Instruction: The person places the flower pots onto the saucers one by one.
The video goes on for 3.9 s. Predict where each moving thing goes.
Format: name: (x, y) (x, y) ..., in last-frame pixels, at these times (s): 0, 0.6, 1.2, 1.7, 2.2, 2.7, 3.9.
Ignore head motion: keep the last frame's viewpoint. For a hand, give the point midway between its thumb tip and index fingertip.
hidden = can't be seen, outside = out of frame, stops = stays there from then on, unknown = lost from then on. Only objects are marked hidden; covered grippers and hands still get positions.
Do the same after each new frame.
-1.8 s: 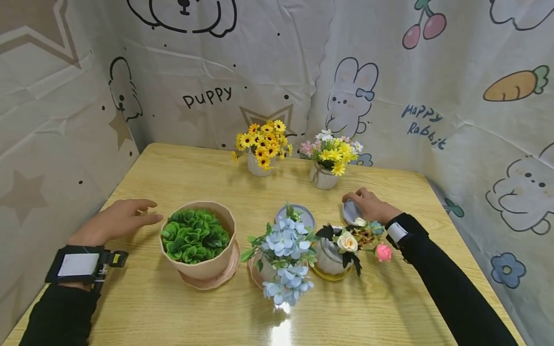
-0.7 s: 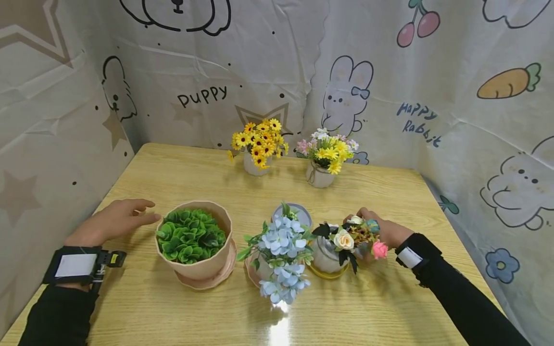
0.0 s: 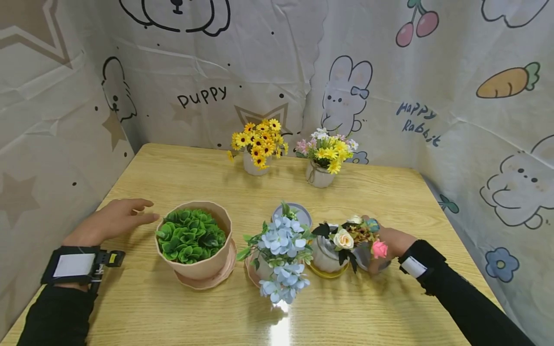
left hand: (155, 207) (154, 207) (154, 209) (151, 211) (149, 211) (146, 212) (134, 214)

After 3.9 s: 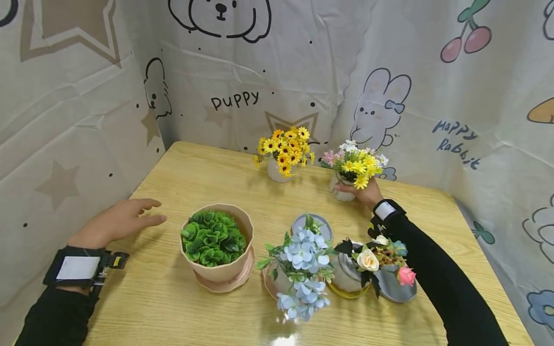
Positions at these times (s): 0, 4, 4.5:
pot of yellow, pink and white daisies: (352, 171) hidden (415, 262)
left hand: (162, 208) (178, 202) (213, 178)

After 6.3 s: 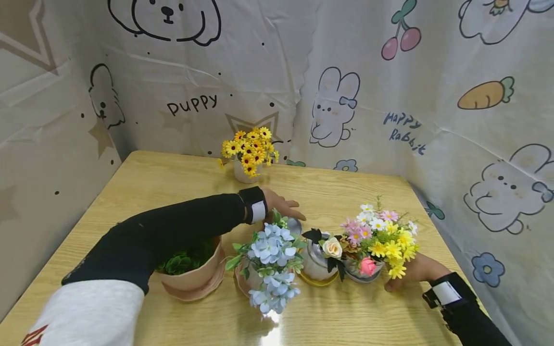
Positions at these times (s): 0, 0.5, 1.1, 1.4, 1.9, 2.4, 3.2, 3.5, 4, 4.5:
gray round saucer: (288, 228) (290, 228) (269, 202) (237, 178) (174, 191) (139, 235) (135, 260) (128, 258) stops
left hand: (278, 203) (292, 226) (262, 205) (233, 183) (174, 194) (141, 239) (138, 256) (144, 234) (190, 175) (218, 169)

